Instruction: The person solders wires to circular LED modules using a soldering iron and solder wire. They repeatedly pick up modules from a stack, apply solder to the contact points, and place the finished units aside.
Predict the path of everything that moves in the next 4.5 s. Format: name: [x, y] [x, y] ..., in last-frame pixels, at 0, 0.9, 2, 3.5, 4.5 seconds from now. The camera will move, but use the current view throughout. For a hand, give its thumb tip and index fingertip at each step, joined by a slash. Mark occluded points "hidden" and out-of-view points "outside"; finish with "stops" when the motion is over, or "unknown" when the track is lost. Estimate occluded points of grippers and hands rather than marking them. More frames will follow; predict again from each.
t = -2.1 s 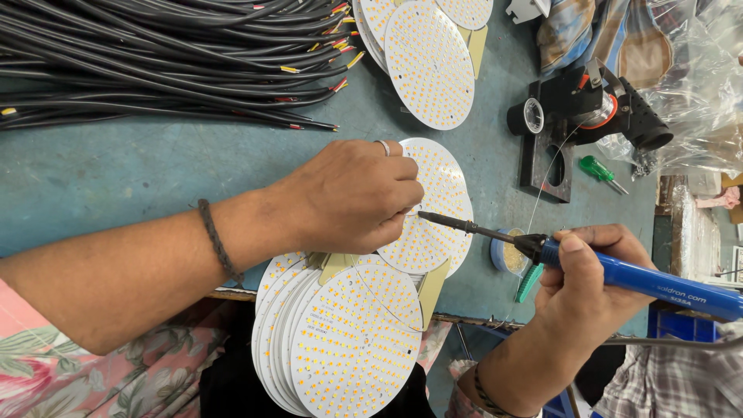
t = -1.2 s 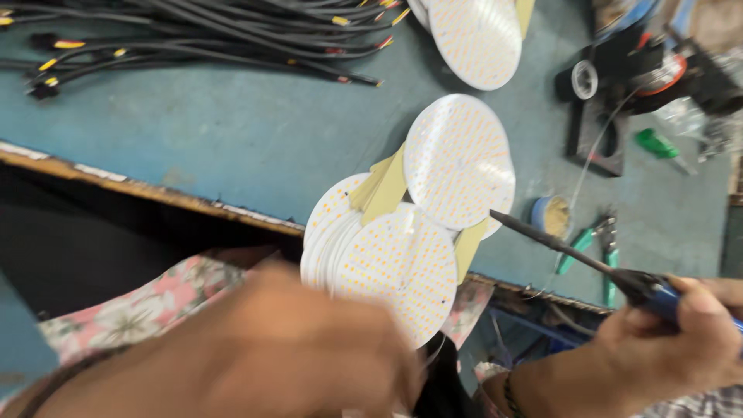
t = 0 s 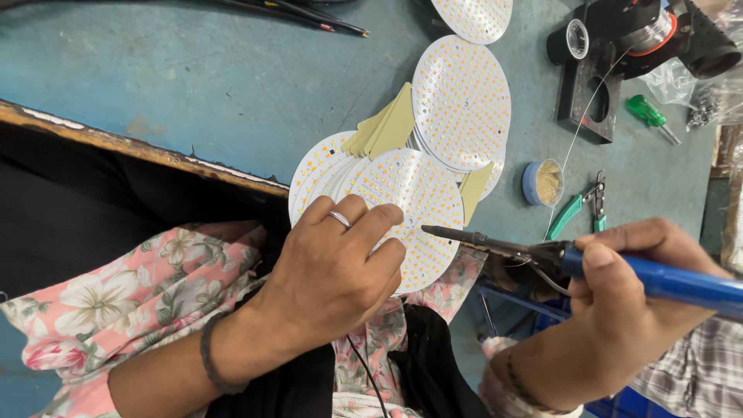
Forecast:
blue soldering iron: [586, 261] [577, 241] [576, 260] [575, 260] [577, 243]
left hand: [391, 267]/[380, 261] [397, 264]/[388, 255] [394, 270]/[380, 257] [391, 237]/[379, 231] [391, 251]/[383, 241]
right hand: [604, 242]/[604, 248] [591, 214]/[596, 223] [585, 235]/[592, 242] [586, 238]/[597, 244] [595, 224]/[594, 226]

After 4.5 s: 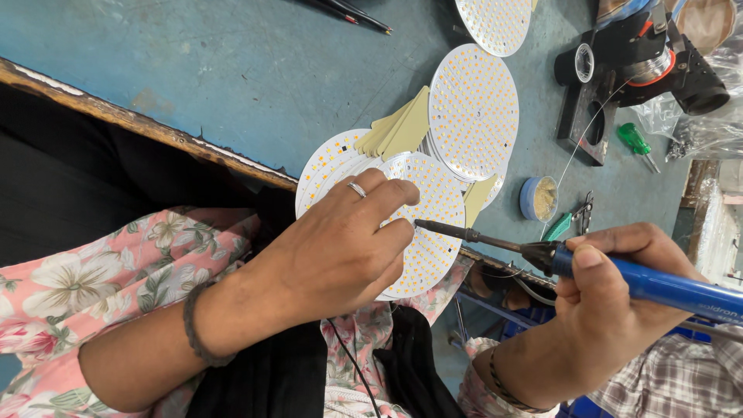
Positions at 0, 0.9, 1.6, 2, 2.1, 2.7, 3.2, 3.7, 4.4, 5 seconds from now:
blue soldering iron: [575, 262] [580, 278] [604, 283] [592, 292] [582, 290] [572, 297] [569, 301] [577, 300] [580, 218] [594, 197]
piece of solder wire: [390, 304] [391, 307] hidden hidden hidden [326, 227] [340, 219] [361, 205] [391, 185] [383, 191]
panel of two round white LED modules: [442, 167] [442, 167] [442, 167] [442, 167] [442, 167] [430, 162] outside outside outside outside
left hand: [394, 255]/[388, 245] [392, 265]/[383, 255] [400, 274]/[391, 262] [377, 143]/[363, 107] [402, 135]/[378, 104] [410, 133]/[377, 100] outside unknown
right hand: [594, 246]/[592, 248] [606, 262]/[607, 264] [628, 267]/[630, 271] [642, 300]/[622, 301] [620, 299]/[615, 300] [607, 316]/[577, 312] [580, 330]/[556, 322] [611, 313]/[590, 311] [595, 211]/[582, 213] [606, 180]/[595, 189]

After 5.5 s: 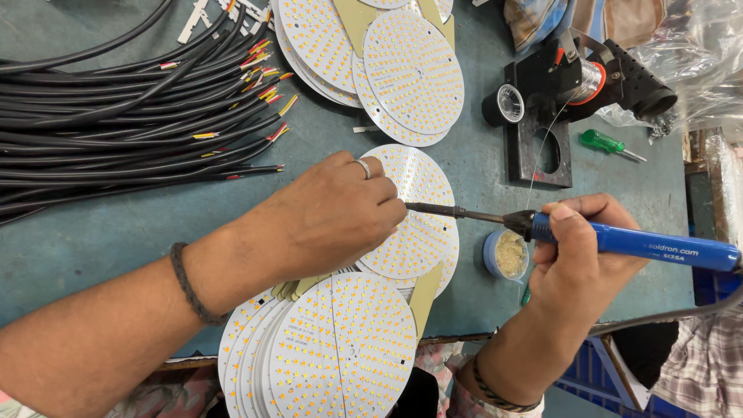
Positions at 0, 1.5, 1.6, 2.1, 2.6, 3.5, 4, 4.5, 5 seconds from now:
blue soldering iron: [563, 231] [571, 245] stops
right hand: [568, 209]/[564, 218] [559, 222]/[561, 228] [558, 223]/[564, 225] [548, 220]/[554, 222] [548, 218]/[555, 221] [551, 213]/[553, 225] [555, 217]/[554, 230] stops

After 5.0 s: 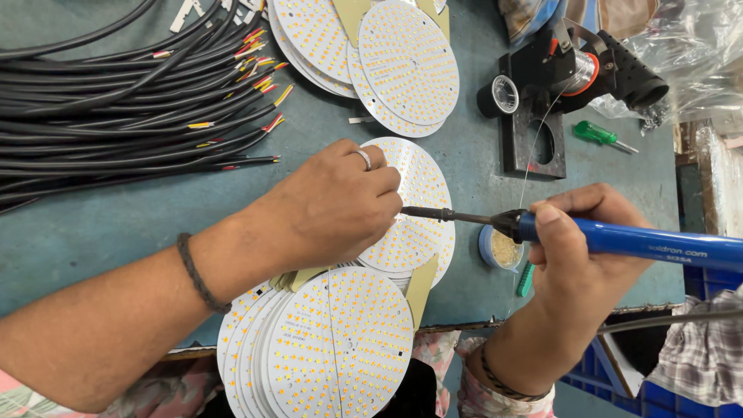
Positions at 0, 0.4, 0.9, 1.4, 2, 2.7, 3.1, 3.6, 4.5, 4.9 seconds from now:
blue soldering iron: [563, 231] [561, 233] [568, 236] [597, 292] [526, 355] [515, 345] [514, 348] [523, 345] [529, 360] [497, 402]
piece of solder wire: [330, 300] [329, 301] [329, 292] outside hidden hidden hidden hidden hidden outside
left hand: [382, 218]/[368, 216] [385, 223]/[371, 217] [393, 215]/[375, 201] [344, 292]/[332, 281] [343, 378]/[322, 381] [348, 362]/[326, 367] [346, 361]/[326, 368] [345, 364]/[326, 368] outside outside
right hand: [551, 208]/[549, 215] [544, 208]/[544, 215] [559, 211]/[555, 221] [610, 287]/[600, 299] [557, 345]/[562, 344] [534, 327]/[532, 337] [528, 330]/[533, 339] [549, 327]/[556, 333] [549, 345]/[571, 340] outside

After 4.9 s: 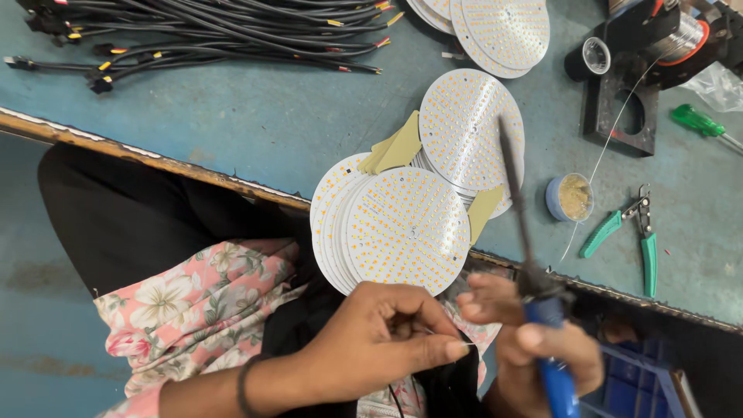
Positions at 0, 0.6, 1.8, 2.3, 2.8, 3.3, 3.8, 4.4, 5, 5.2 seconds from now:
blue soldering iron: [540, 300] [547, 305] [622, 302] [611, 302] [595, 294] [581, 280] [581, 273] [581, 257] [624, 264] [598, 263]
piece of solder wire: [464, 344] [409, 333] [383, 273] [386, 267] [390, 258] stops
left hand: [452, 350]/[446, 350] [381, 341]/[369, 339] [354, 300]/[335, 299] [358, 296]/[342, 295] [363, 288]/[346, 290] [370, 290]/[350, 290] [375, 294]/[354, 287] [383, 298]/[361, 287] [367, 296]/[346, 287] [371, 300]/[351, 289]
right hand: [501, 350]/[539, 334] [504, 342]/[539, 335] [673, 306]/[656, 316] [654, 298]/[671, 300] [625, 284]/[654, 292] [603, 256]/[622, 268] [596, 245]/[609, 259] [590, 230]/[601, 240] [665, 238]/[676, 256] [626, 240]/[640, 251]

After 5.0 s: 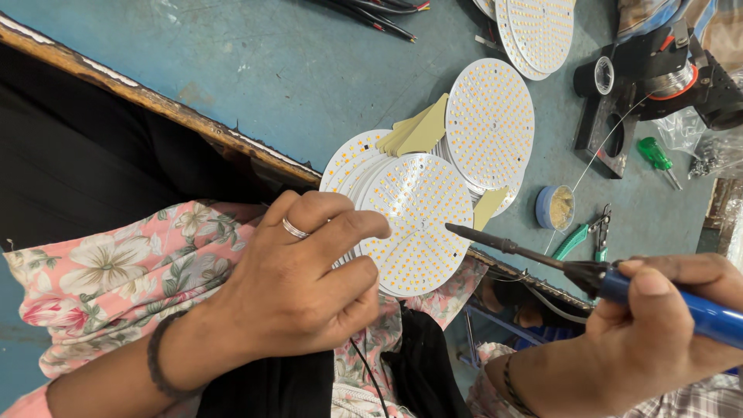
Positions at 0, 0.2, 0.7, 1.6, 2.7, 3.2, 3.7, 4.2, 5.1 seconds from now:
blue soldering iron: [613, 284] [589, 280] [580, 271] [591, 282] [567, 285] [610, 295] [569, 281] [565, 281] [551, 250]
piece of solder wire: [395, 246] [398, 247] [400, 245] [393, 231] [432, 191] [431, 189] [429, 192] [428, 191] [432, 148]
left hand: [369, 288]/[350, 278] [371, 292]/[354, 279] [381, 294]/[361, 275] [371, 242]/[358, 238] [424, 170]/[424, 158] [423, 170]/[423, 156] [423, 172]/[420, 159] [422, 170]/[419, 159] [426, 131]/[411, 130]
right hand: [658, 269]/[658, 283] [622, 264]/[627, 274] [606, 254]/[646, 253] [618, 269]/[645, 269] [585, 268]/[583, 272] [637, 282]/[659, 292] [588, 267]/[590, 272] [586, 267]/[595, 271] [576, 287]/[567, 245]

